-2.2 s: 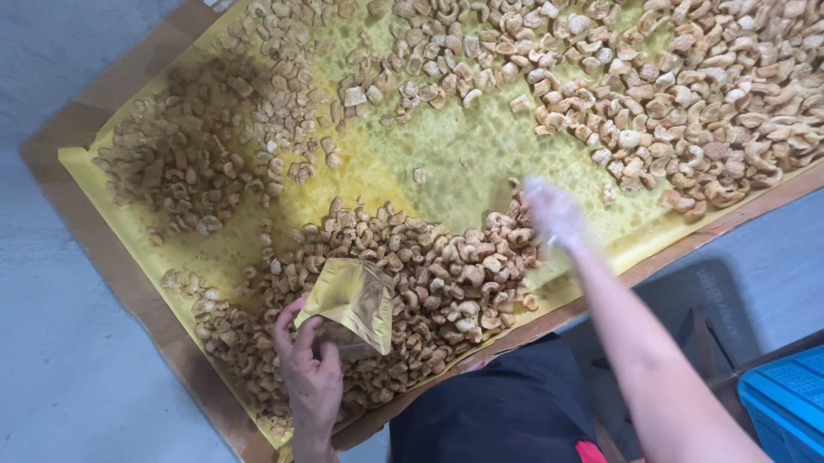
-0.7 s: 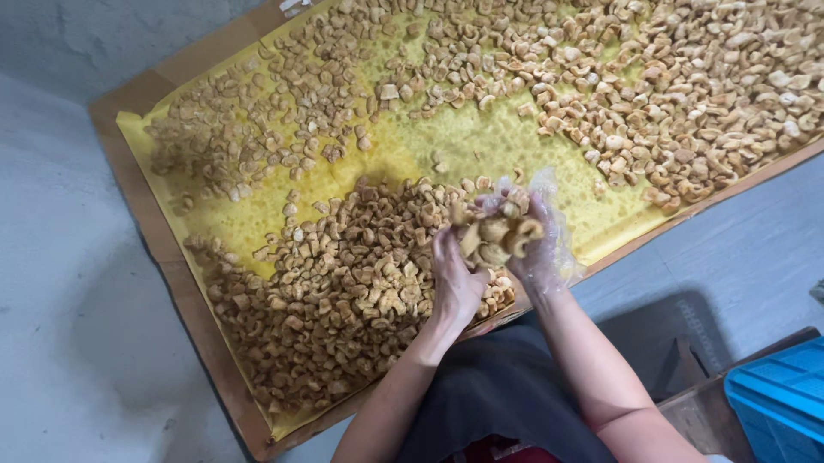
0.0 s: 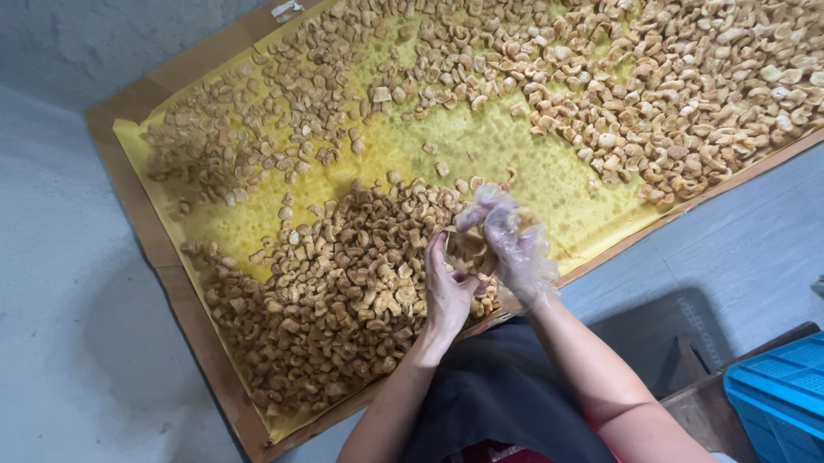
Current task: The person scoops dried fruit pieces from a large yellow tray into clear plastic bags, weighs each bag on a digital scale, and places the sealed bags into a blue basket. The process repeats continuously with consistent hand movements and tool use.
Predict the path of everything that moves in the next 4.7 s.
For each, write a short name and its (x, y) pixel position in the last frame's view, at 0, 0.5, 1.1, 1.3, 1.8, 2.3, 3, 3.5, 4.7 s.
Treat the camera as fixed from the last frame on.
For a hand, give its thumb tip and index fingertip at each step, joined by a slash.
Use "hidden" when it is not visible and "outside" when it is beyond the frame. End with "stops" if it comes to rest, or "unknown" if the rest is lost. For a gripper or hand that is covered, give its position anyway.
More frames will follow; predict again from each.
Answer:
clear plastic stand-up pouch: (469, 253) (466, 253) (420, 268) (401, 268) (422, 275) (410, 291) (432, 273) (455, 254) (429, 270)
handful of dried fruit pieces: hidden hidden hidden hidden hidden (468, 254) (487, 235) (468, 242) hidden
left hand: (478, 273)/(444, 231) (465, 263)/(455, 227) (408, 308)/(407, 263) (387, 310)/(387, 267) (399, 312)/(403, 270) (391, 330)/(389, 283) (427, 301)/(422, 250) (461, 283)/(438, 232) (412, 298)/(415, 262)
right hand: (490, 227)/(486, 203) (494, 242)/(465, 217) (441, 162)/(439, 155) (404, 154)/(409, 153) (476, 202)/(476, 194) (473, 233)/(466, 235) (509, 205)/(478, 203) (489, 243)/(474, 214) (491, 250)/(500, 253)

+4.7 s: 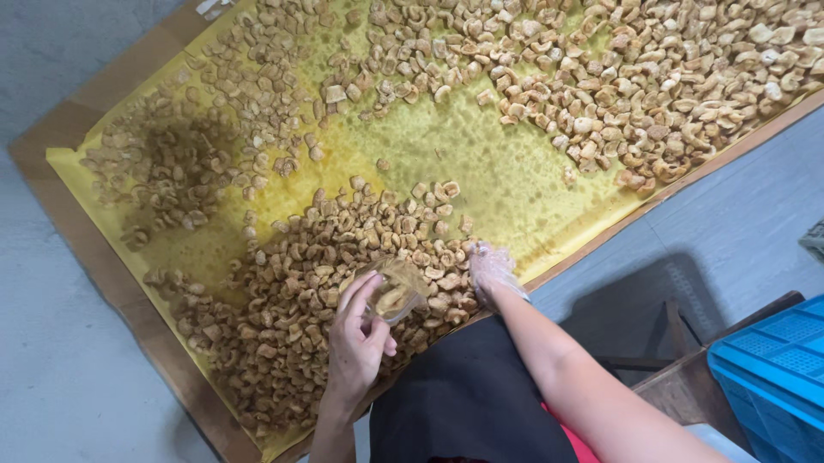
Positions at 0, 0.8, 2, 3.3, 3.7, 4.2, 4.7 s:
clear plastic stand-up pouch: (395, 291) (400, 291) (390, 287) (381, 302) (376, 316) (410, 281) (446, 297)
left hand: (380, 324)/(379, 284) (393, 312)/(385, 265) (376, 305)/(382, 269) (369, 342)/(364, 300) (377, 359)/(373, 302) (392, 310)/(396, 272) (428, 313)/(444, 277)
right hand: (469, 244)/(480, 244) (401, 284)/(389, 269) (486, 164)/(485, 151) (456, 224)/(457, 215) (464, 225)/(459, 203) (460, 264)/(439, 230) (522, 280)/(521, 257)

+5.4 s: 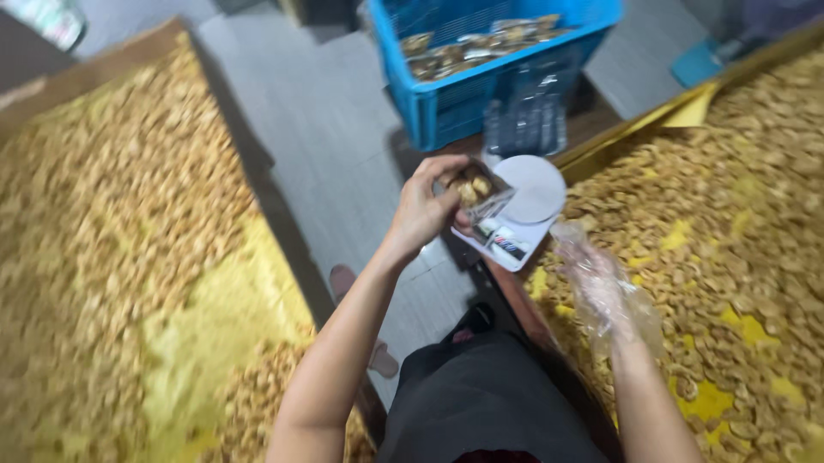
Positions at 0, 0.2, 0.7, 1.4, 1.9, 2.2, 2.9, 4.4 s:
clear plastic stand-up pouch: (476, 192) (544, 171) (577, 158) (555, 170) (550, 191) (521, 288) (505, 296) (555, 280)
left hand: (453, 196)/(465, 167) (525, 154)/(539, 131) (586, 194)/(591, 191) (623, 278)/(627, 222) (556, 161)/(550, 151) (536, 221)/(510, 216) (504, 234)/(496, 227) (499, 207)/(470, 201)
right hand: (565, 253)/(563, 234) (618, 286)/(620, 271) (578, 279)/(584, 258) (564, 276)/(569, 251) (629, 250)/(618, 229) (583, 219)/(567, 214) (523, 224)/(510, 211) (585, 218)/(573, 219)

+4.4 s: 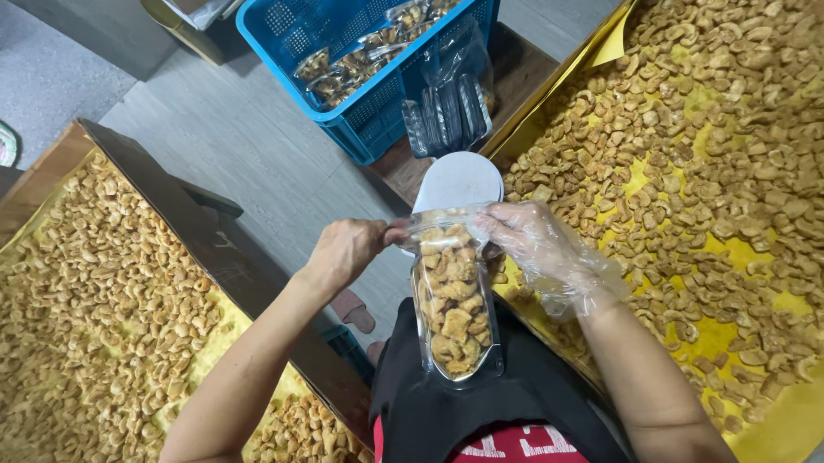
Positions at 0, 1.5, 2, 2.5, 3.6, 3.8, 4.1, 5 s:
clear plastic stand-up pouch: (455, 296) (279, 80) (299, 56) (299, 56) hidden hidden hidden hidden
clear plastic stand-up pouch: hidden hidden (415, 198) (392, 170) outside outside outside outside
left hand: (403, 234)/(382, 235) (329, 83)/(331, 75) (410, 208)/(414, 198) (389, 169)/(393, 174) outside outside outside outside
right hand: (473, 221)/(471, 222) (420, 216)/(425, 218) (443, 206)/(448, 203) (480, 195)/(474, 198) outside outside outside outside

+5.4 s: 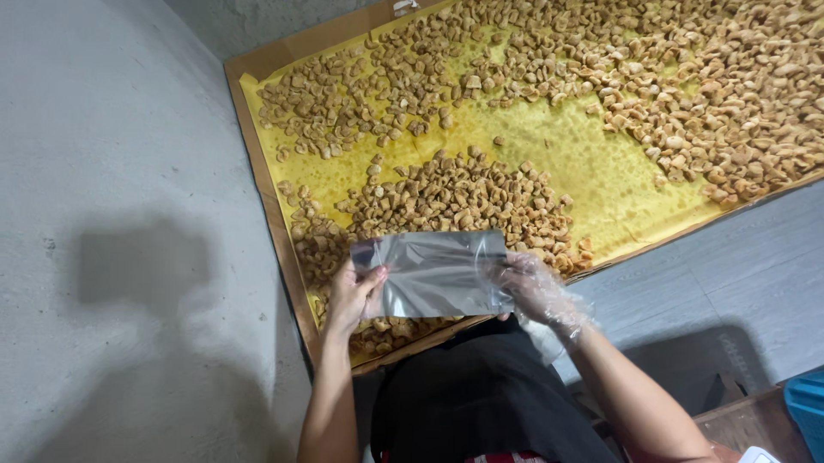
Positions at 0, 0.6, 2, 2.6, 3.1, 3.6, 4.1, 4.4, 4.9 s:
clear plastic stand-up pouch: (431, 273) (426, 272) (493, 237) (482, 143) (474, 177) (486, 187) (480, 207) (492, 207) (552, 220)
handful of dried fruit pieces: hidden hidden hidden hidden hidden hidden hidden (536, 232) (591, 184)
left hand: (379, 270)/(367, 246) (377, 257)/(372, 255) (416, 236)/(425, 243) (472, 175)/(487, 160) (452, 194)/(455, 168) (468, 200)/(474, 186) (463, 222)/(460, 198) (476, 222)/(471, 196) (553, 228)/(539, 202)
right hand: (493, 273)/(481, 269) (467, 286)/(457, 303) (554, 231)/(540, 226) (509, 164)/(498, 143) (512, 278)/(483, 251) (559, 234)/(544, 220) (560, 205)/(554, 221) (542, 208)/(531, 218) (618, 165)/(581, 167)

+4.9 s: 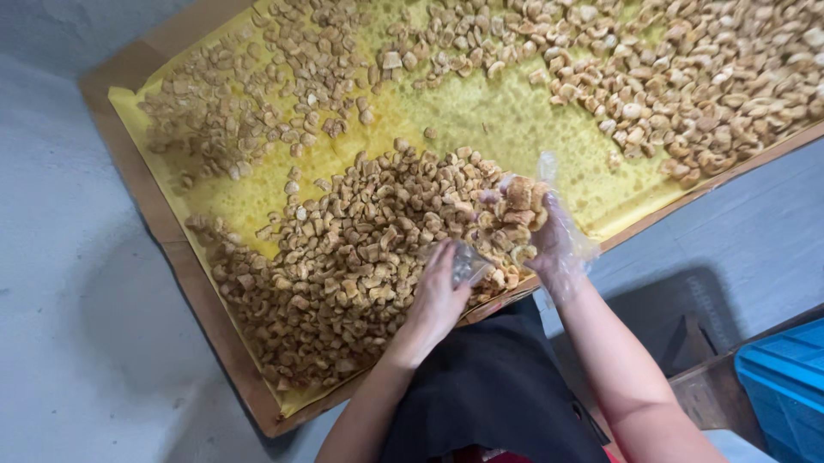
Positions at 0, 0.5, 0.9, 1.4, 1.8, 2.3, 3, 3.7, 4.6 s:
clear plastic stand-up pouch: (469, 265) (479, 246) (481, 245) (448, 271) (435, 275) (443, 264) (487, 222) (465, 236) (473, 242)
handful of dried fruit pieces: (515, 215) (503, 235) hidden hidden hidden hidden hidden hidden hidden
handful of dried fruit pieces: hidden hidden hidden hidden (456, 213) (486, 211) (496, 211) hidden hidden
left hand: (468, 278)/(453, 240) (491, 269)/(454, 224) (486, 261)/(467, 220) (437, 296)/(440, 255) (422, 307)/(416, 258) (437, 288)/(427, 238) (490, 252)/(475, 207) (452, 253)/(451, 209) (455, 269)/(463, 222)
right hand: (548, 191)/(505, 190) (547, 204)/(510, 198) (549, 204)/(513, 183) (524, 150)/(520, 159) (453, 187)/(455, 189) (507, 170)/(481, 169) (532, 195)/(537, 181) (565, 167)/(565, 160) (509, 218)/(515, 197)

